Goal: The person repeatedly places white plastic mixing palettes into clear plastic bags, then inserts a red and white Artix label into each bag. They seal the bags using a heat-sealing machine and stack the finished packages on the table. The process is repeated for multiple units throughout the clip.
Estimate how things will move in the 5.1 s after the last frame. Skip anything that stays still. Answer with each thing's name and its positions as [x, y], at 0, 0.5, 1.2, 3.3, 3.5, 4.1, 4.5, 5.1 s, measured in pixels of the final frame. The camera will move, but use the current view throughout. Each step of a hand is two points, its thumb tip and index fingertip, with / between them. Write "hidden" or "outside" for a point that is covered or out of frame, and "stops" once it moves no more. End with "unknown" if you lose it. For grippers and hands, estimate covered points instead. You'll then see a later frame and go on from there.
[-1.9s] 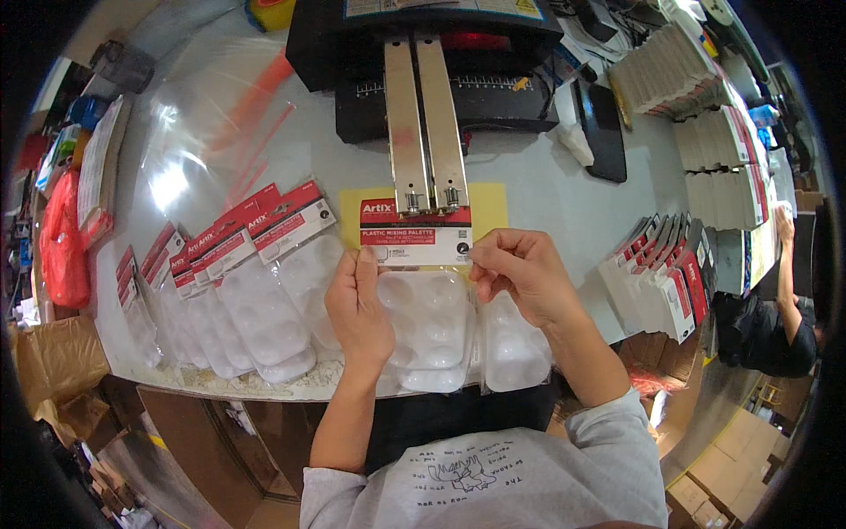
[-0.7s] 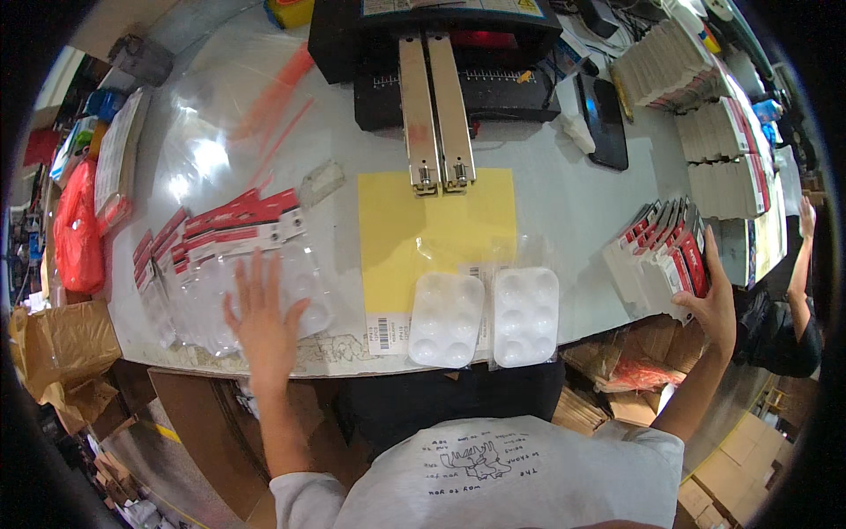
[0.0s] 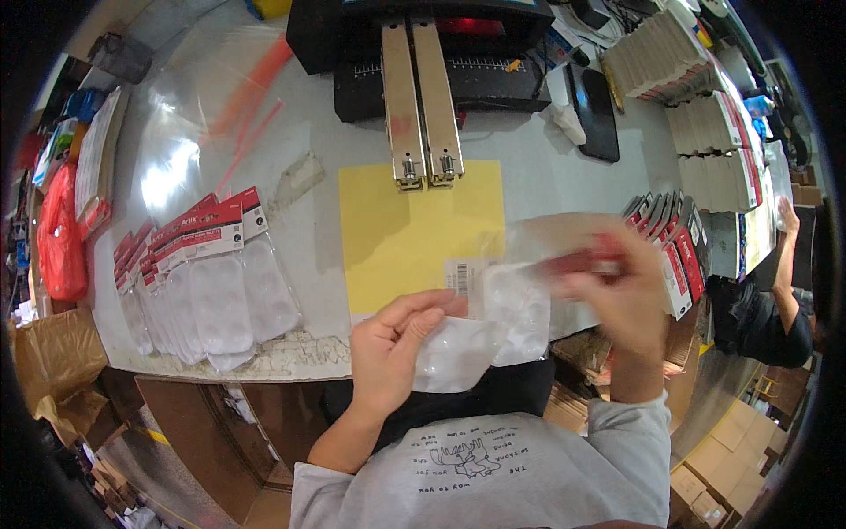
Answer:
white palette in clear bag: [449, 354] [452, 347] [432, 334] [289, 288] stops
red and white Artix header card: [582, 262] [436, 254] [439, 242] [284, 205] stops
white palette in clear bag: [518, 312] [518, 312] [518, 312] [521, 310] [489, 344] [464, 342] [440, 320] [430, 327]
red and white Artix header card: hidden hidden hidden [681, 261] [701, 267] [486, 277] [441, 255] [425, 251]
left hand: [433, 310]/[440, 297] [427, 301]/[428, 306] [383, 283]/[388, 276] [475, 275]/[466, 277] [462, 299]/[471, 292] [454, 314]/[452, 312] [393, 287]/[401, 295] [372, 285]/[384, 289]
right hand: [570, 275]/[585, 236] [454, 291]/[477, 258] [496, 277]/[490, 286] [659, 281]/[697, 220] [663, 274]/[690, 229] [461, 297]/[496, 272] [500, 274]/[498, 278] [494, 290]/[486, 297]

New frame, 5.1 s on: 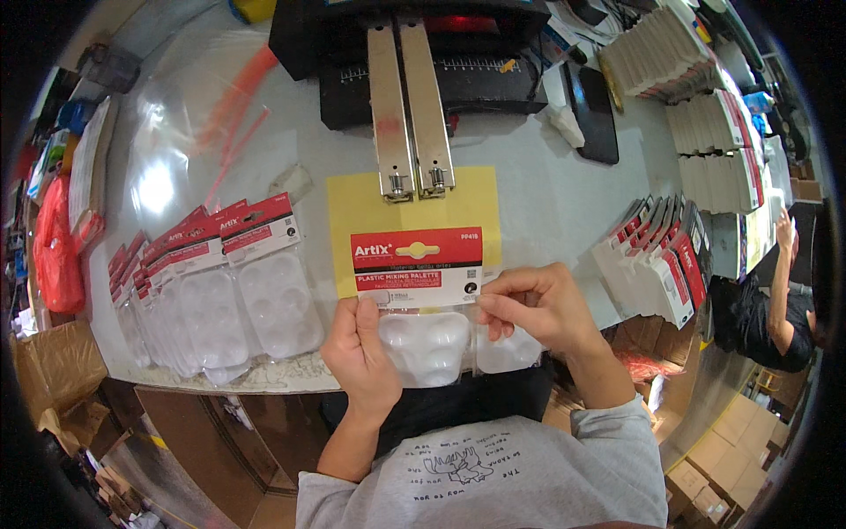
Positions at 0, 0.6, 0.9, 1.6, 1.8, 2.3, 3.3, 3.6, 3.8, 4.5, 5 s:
white palette in clear bag: [423, 345] [414, 272] [241, 296] [262, 280] stops
red and white Artix header card: [416, 266] [394, 179] [208, 232] [205, 223] [205, 223] [205, 223] [205, 223] [205, 223] [205, 223] hidden hidden
white palette in clear bag: [508, 346] [508, 346] [508, 346] [497, 367] [472, 370] [439, 341] [419, 300] [414, 278] [413, 269] [232, 280] [232, 280]
red and white Artix header card: hidden hidden [683, 265] [546, 297] [501, 303] [451, 279] [407, 214] [400, 185] [399, 179] [201, 214] [201, 214]
white palette in clear bag: hidden hidden hidden hidden [504, 322] [504, 322] [504, 322] [504, 322] [504, 322] [511, 322] [467, 371]
red and white Artix header card: hidden hidden hidden hidden hidden hidden hidden hidden hidden [680, 267] [498, 292]
left hand: [364, 301]/[376, 303] [349, 215]/[358, 230] [363, 269]/[327, 247] [467, 323]/[470, 315] [453, 328]/[457, 322] [397, 309]/[402, 310] [359, 250]/[369, 268] [354, 217]/[365, 241] [352, 212]/[364, 235] [479, 285]/[464, 277] [446, 327]/[453, 325]
right hand: [489, 303]/[481, 310] [472, 211]/[463, 212] [664, 285]/[706, 229] [545, 306]/[557, 261] [486, 313]/[501, 283] [494, 271]/[499, 260] [471, 245]/[466, 257] [467, 215]/[459, 227] [464, 207]/[453, 213] [657, 298]/[698, 241] [483, 305]/[498, 272]

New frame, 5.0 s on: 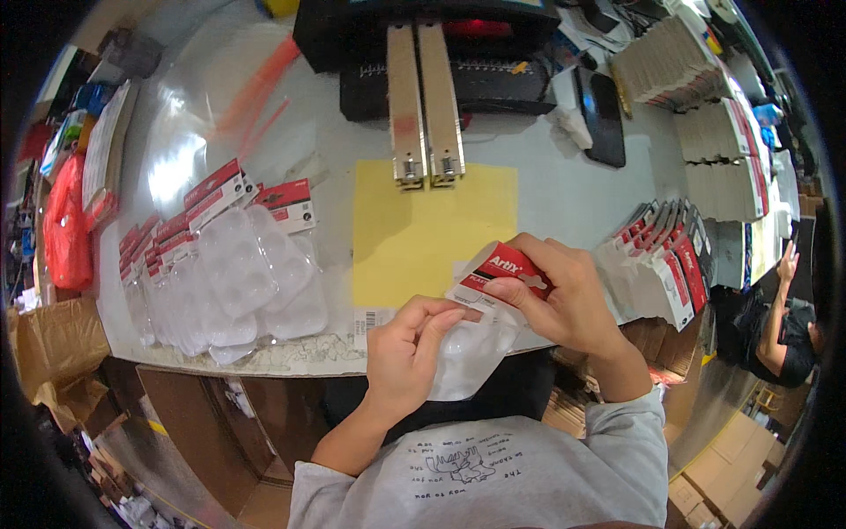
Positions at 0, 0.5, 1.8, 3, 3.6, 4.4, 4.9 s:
white palette in clear bag: [469, 354] [462, 343] [255, 280] hidden hidden hidden hidden
red and white Artix header card: [502, 280] [475, 285] [221, 211] hidden hidden hidden hidden
stack of bagged white palettes: hidden hidden hidden [601, 452] [601, 452] [599, 448] [620, 462]
stack of bagged white palettes: hidden hidden hidden [575, 444] [575, 444] [570, 443] [594, 477]
left hand: [451, 314]/[458, 314] [433, 306]/[433, 309] [229, 238]/[212, 242] [573, 397]/[582, 376] [559, 413]/[569, 406] [543, 414]/[553, 407] [555, 413]/[567, 405]
right hand: [488, 292]/[504, 261] [480, 261]/[498, 259] [531, 230]/[517, 232] [548, 454]/[573, 464] [552, 442]/[580, 444] [563, 441]/[578, 435] [586, 482]/[598, 471]

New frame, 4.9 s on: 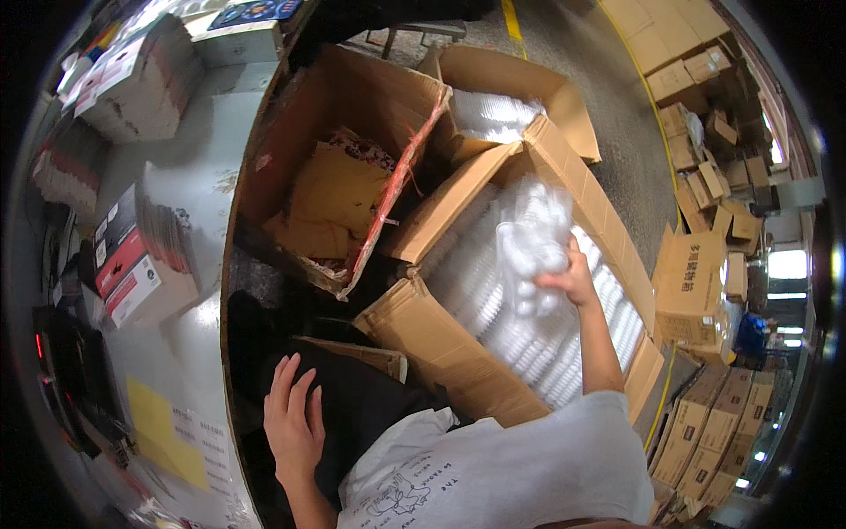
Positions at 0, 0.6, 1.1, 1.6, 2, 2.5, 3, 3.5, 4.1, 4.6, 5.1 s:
stack of bagged white palettes: [535, 218] [324, 499] [332, 504] [269, 525] [186, 491] [187, 493] [188, 496] [184, 495] [181, 500] [187, 497] [164, 506]
stack of bagged white palettes: [535, 271] [377, 433] [315, 442] [221, 494] [163, 443] [142, 426] [170, 433] [180, 437] [182, 472] [169, 454] [159, 468]
left hand: [315, 390]/[311, 373] [324, 439]/[310, 435] [331, 444]/[332, 438] [278, 523]/[256, 482] [203, 467]/[194, 466] [204, 470]/[204, 469] [206, 474]/[208, 472] [207, 472]/[207, 472] [205, 474]/[205, 473] [209, 475]/[206, 468] [203, 483]/[200, 487]
right hand: [536, 287]/[537, 254] [333, 480]/[293, 460] [273, 487]/[263, 464] [228, 456]/[210, 428] [201, 420]/[144, 391] [200, 415]/[148, 409] [173, 387]/[155, 345] [189, 394]/[183, 360] [200, 451]/[196, 407] [200, 416]/[174, 361] [126, 256]/[106, 219]

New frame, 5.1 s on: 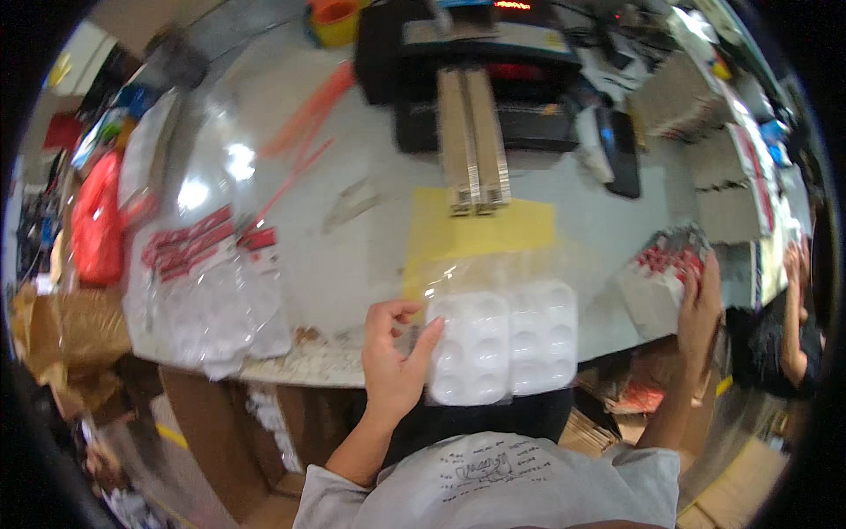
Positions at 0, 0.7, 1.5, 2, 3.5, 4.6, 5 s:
white palette in clear bag: [468, 348] [446, 358] [472, 377] [486, 379] [470, 365] [458, 293] [306, 274]
red and white Artix header card: hidden [691, 287] [689, 289] [664, 314] [476, 276] [452, 197] [295, 221]
left hand: [433, 327]/[406, 309] [411, 310]/[403, 310] [440, 323]/[444, 312] [474, 333]/[487, 318] [422, 303]/[435, 310] [406, 229]/[413, 247] [354, 280]/[331, 271]
right hand: [692, 275]/[714, 252] [672, 323]/[711, 258] [675, 306]/[716, 262] [644, 324]/[668, 275] [537, 312]/[531, 327] [511, 220]/[503, 232] [583, 167]/[592, 153]

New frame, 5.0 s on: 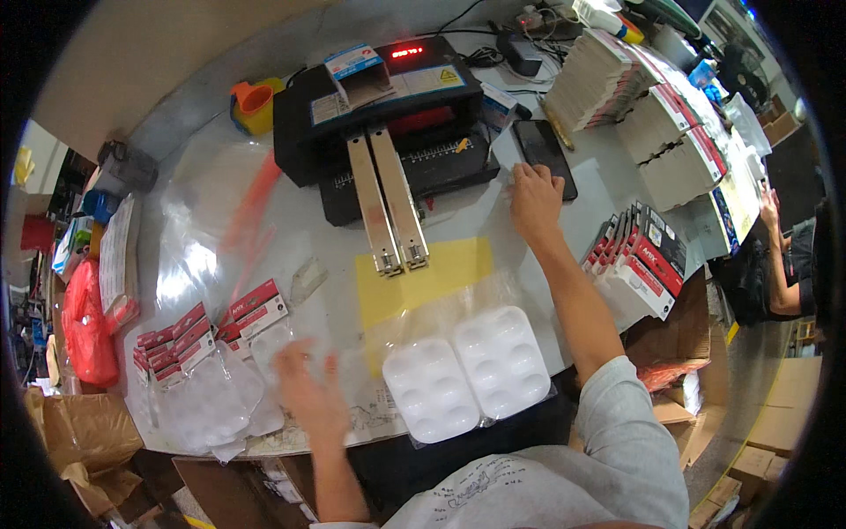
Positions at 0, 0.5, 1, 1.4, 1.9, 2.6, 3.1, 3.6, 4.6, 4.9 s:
white palette in clear bag: [431, 390] [406, 391] [468, 416] [489, 420] [430, 408] [427, 390] [412, 356] [412, 348] [289, 370] [289, 370]
red and white Artix header card: hidden hidden [660, 259] [542, 346] [457, 339] [419, 316] [395, 279] [390, 266] [275, 310] [275, 310]
white palette in clear bag: hidden hidden hidden hidden hidden hidden [430, 420] [430, 420] [461, 398] [455, 401]
red and white Artix header card: hidden hidden hidden hidden hidden hidden hidden hidden [476, 314] [465, 331]
left hand: [321, 353]/[300, 348] [395, 361]/[382, 365] [373, 369]/[378, 363] [455, 376]/[470, 362] [434, 372]/[443, 372] [381, 357]/[391, 350] [366, 306]/[374, 326] [347, 305]/[356, 310] [438, 364]/[434, 359] [430, 364]/[434, 363]
right hand: [515, 186]/[520, 170] [634, 228]/[629, 208] [643, 281]/[664, 226] [540, 360]/[542, 300] [469, 359]/[472, 323] [485, 330]/[482, 337] [445, 281]/[446, 293] [460, 270]/[454, 270] [469, 343]/[474, 297] [458, 356]/[466, 321]

